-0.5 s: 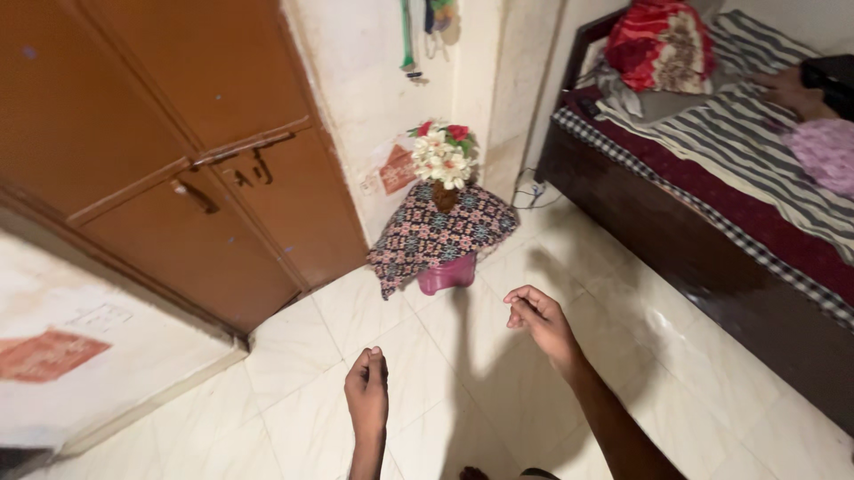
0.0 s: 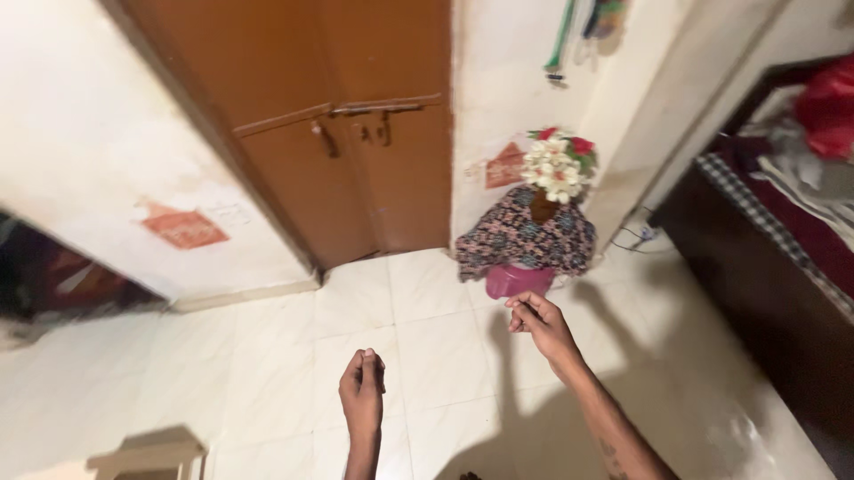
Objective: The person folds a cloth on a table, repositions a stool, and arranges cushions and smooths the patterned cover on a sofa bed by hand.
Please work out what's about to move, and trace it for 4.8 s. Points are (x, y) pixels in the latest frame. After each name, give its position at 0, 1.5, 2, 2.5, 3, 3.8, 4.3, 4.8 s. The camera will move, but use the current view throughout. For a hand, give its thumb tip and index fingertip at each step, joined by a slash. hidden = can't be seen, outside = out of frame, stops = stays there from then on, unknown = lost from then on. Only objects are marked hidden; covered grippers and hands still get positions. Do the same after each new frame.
left hand: (367, 350)/(380, 373) outside outside outside outside outside outside outside
right hand: (516, 306)/(508, 308) (126, 426)/(128, 436) outside outside outside outside outside outside

